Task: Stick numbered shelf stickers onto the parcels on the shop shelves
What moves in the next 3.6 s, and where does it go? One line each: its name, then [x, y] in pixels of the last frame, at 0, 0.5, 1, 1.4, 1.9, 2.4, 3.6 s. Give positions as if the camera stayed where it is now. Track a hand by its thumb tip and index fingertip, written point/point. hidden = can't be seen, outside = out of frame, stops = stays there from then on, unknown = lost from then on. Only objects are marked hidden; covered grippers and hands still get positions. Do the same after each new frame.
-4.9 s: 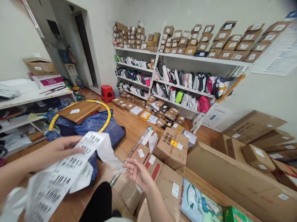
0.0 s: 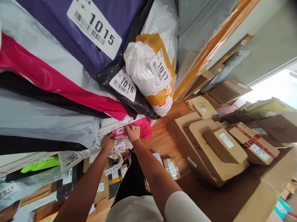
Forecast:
long white strip of numbered stickers: [118, 150] [117, 151] [117, 152] [116, 155] [119, 154] [119, 160] [121, 160]
bright pink mailer bag: [138, 129] [143, 127] [145, 127] [145, 127] [145, 127] [141, 128] [141, 128]
right hand: [127, 128]/[125, 128] [130, 129]/[127, 128] [128, 125]/[128, 123] [129, 124]/[127, 124] [130, 126]/[127, 126] [131, 139]/[130, 145] [123, 150]/[123, 149]

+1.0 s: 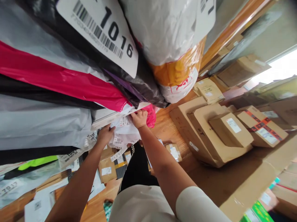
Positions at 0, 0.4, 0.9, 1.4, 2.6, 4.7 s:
long white strip of numbered stickers: [119, 143] [119, 146] [121, 145] [122, 151] [124, 153] [130, 139]
white sticker numbered 1010: [119, 141] [120, 142] [121, 143] [121, 146] [122, 141] hidden
left hand: [115, 126]/[115, 124] [115, 127]/[114, 127] [117, 128]/[114, 129] [117, 138]/[115, 136] [124, 142]/[122, 140] [121, 123]/[119, 127]
right hand: [129, 115]/[128, 112] [130, 113]/[128, 113] [131, 116]/[128, 116] [133, 129]/[132, 135] [124, 142]/[125, 141] [129, 120]/[130, 122]

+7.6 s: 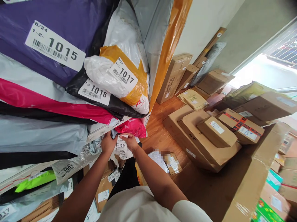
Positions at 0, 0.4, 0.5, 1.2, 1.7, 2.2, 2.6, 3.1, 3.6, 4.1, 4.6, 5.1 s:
long white strip of numbered stickers: [122, 149] [122, 148] [122, 149] [119, 148] [117, 147] [136, 158] [132, 144] [129, 139] [125, 138] [123, 139] [137, 141] [137, 148]
bright pink mailer bag: [133, 128] [133, 128] [133, 128] [133, 128] [133, 128] [134, 127] [132, 127] [127, 131] [129, 132] [128, 131] [125, 131] [132, 131]
white sticker numbered 1014: [122, 146] [122, 148] [122, 148] [119, 143] [128, 145] [140, 149] [127, 136] [115, 131] [104, 130] [101, 131] [124, 130] [131, 139]
left hand: [117, 134]/[113, 130] [116, 137]/[117, 133] [116, 140]/[117, 137] [113, 131]/[114, 131] [117, 130]/[116, 129] [121, 128]/[119, 130] [121, 134]/[116, 137] [110, 153]/[105, 156] [109, 160]/[107, 163] [111, 158]/[106, 165] [110, 158]/[108, 158] [119, 148]/[117, 148]
right hand: [120, 136]/[121, 137] [123, 138]/[123, 138] [123, 140]/[123, 139] [119, 132]/[117, 136] [118, 136]/[117, 140] [141, 151]/[140, 151] [129, 138]/[134, 138] [125, 131]/[128, 131] [122, 129]/[120, 127] [120, 130]/[118, 127] [136, 128]/[134, 130] [142, 136]/[136, 138]

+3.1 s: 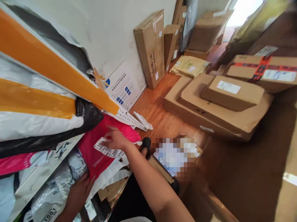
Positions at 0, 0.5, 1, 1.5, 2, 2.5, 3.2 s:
long white strip of numbered stickers: [111, 152] [107, 152] [107, 154] [121, 151] [117, 164] [113, 174] [120, 172]
white sticker numbered 1014: [101, 145] [101, 142] [102, 142] [119, 134] [102, 161] [100, 174] [107, 170]
left hand: [94, 178]/[95, 179] [96, 186]/[98, 188] [96, 184]/[95, 192] [94, 184]/[96, 183] [95, 173]/[97, 171] [103, 161]/[104, 161] [110, 156]/[110, 157]
right hand: [102, 145]/[106, 143] [98, 144]/[95, 142] [98, 145]/[94, 143] [115, 135]/[115, 138] [117, 148]/[116, 150] [108, 155]/[116, 164] [115, 156]/[122, 166]

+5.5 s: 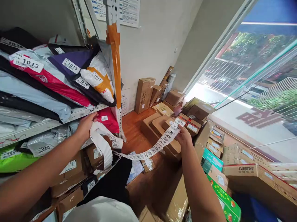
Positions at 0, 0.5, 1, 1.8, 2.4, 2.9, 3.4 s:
long white strip of numbered stickers: [135, 154] [95, 158] [9, 193] outside outside [104, 200] [112, 197]
left hand: [98, 112]/[97, 116] [69, 112]/[73, 120] outside outside outside [110, 190]/[109, 197] [114, 192]/[113, 199]
right hand: [177, 124]/[177, 125] [163, 156]/[161, 153] [129, 153]/[131, 151] outside outside [113, 190]/[114, 190] [117, 190]/[119, 189]

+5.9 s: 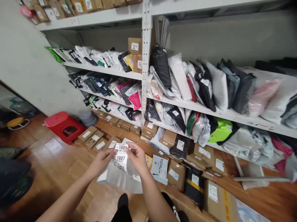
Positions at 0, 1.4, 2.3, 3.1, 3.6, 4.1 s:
long white strip of numbered stickers: [121, 166] [123, 176] [120, 169] [109, 151] [96, 138] [77, 120]
right hand: [125, 149]/[125, 144] [131, 172]/[131, 175] [136, 173]/[135, 176] [112, 151]/[112, 151] [83, 97]/[88, 95] [90, 123]/[96, 126]

